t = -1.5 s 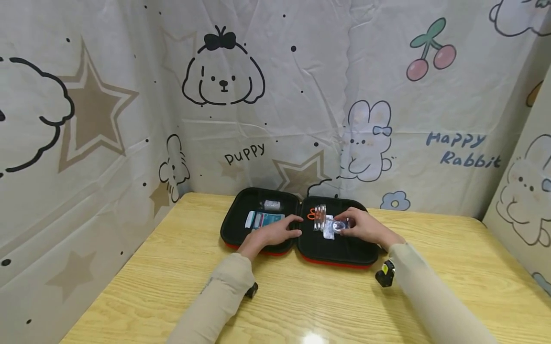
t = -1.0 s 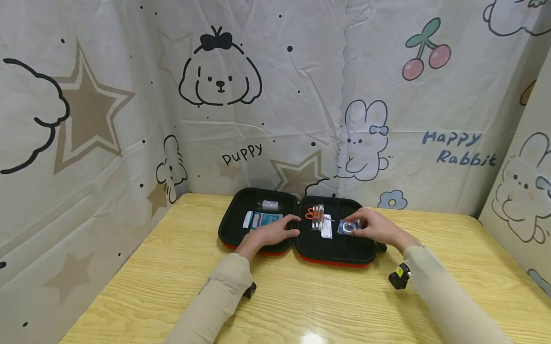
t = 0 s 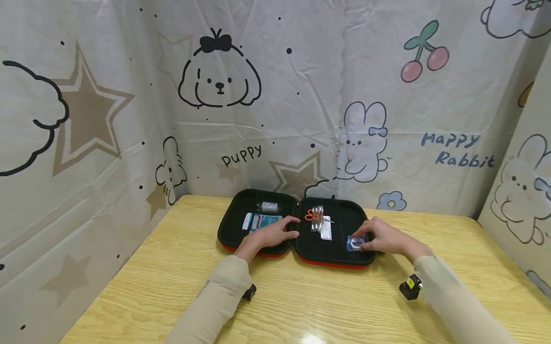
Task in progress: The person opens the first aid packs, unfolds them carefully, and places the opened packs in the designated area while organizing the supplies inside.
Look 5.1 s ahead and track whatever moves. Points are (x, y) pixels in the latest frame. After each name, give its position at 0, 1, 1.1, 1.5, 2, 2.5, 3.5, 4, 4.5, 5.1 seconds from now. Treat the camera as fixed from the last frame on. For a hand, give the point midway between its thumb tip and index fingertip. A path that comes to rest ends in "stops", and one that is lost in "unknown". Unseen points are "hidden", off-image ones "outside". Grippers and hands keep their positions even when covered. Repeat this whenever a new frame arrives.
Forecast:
tape roll in clear bag: (356, 244) (341, 246) (341, 246) (335, 247) stops
right hand: (353, 241) (345, 239) (346, 238) (342, 243) (344, 237) (340, 225) (321, 215) (315, 222) (317, 220) (313, 224)

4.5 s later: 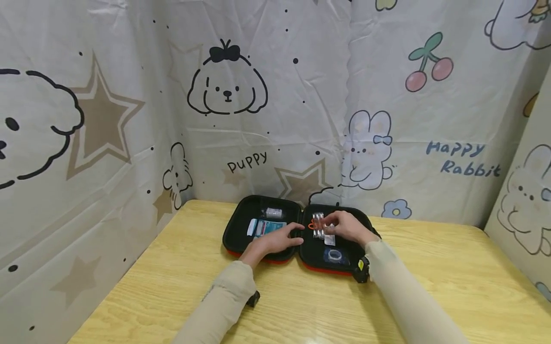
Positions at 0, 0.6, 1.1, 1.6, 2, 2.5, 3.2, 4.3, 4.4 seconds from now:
pack of cotton swabs: (319, 225) (319, 226) (318, 222) (333, 216) (344, 220) (352, 228) (348, 242) (344, 242) (342, 243)
right hand: (322, 226) (318, 231) (319, 228) (334, 223) (345, 226) (352, 232) (354, 241) (351, 245) (349, 244)

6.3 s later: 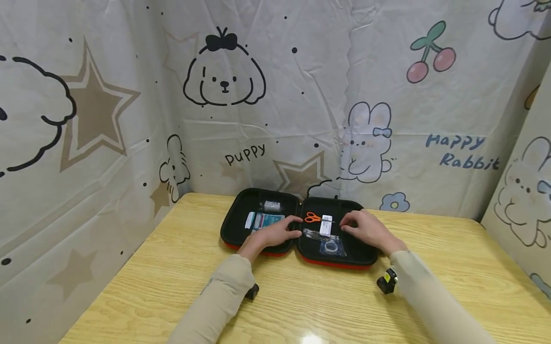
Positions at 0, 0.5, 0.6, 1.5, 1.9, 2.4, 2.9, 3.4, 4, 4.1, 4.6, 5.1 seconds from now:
white wrapped adhesive bandage: (326, 226) (326, 226) (326, 226) (325, 225) (326, 223) (331, 217) (350, 213) (355, 224) (347, 223) (343, 225) (324, 228) (322, 228)
right hand: (339, 226) (331, 227) (330, 227) (322, 232) (326, 231) (334, 215) (358, 201) (365, 211) (357, 212) (353, 215) (339, 226) (338, 219)

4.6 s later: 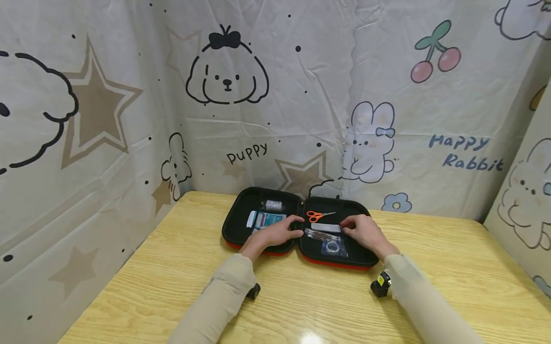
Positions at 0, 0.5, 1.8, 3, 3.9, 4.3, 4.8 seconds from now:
small orange-handled scissors: (318, 216) (318, 216) (317, 216) (318, 216) (318, 212) (329, 207) (342, 208)
right hand: (341, 226) (340, 219) (329, 212) (322, 208) (323, 213) (335, 206) (347, 209)

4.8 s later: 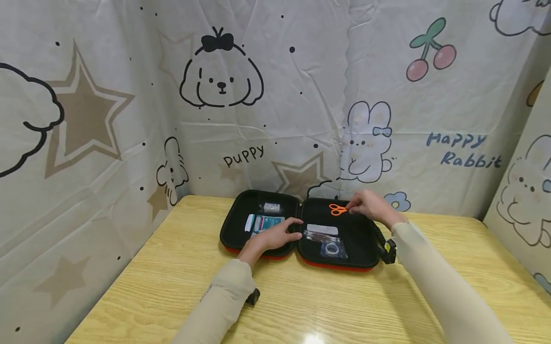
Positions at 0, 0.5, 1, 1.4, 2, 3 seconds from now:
small orange-handled scissors: (340, 209) (347, 214) (352, 219) (351, 219) (340, 220) (326, 220)
right hand: (345, 209) (353, 214) (357, 218) (356, 218) (347, 218) (342, 222)

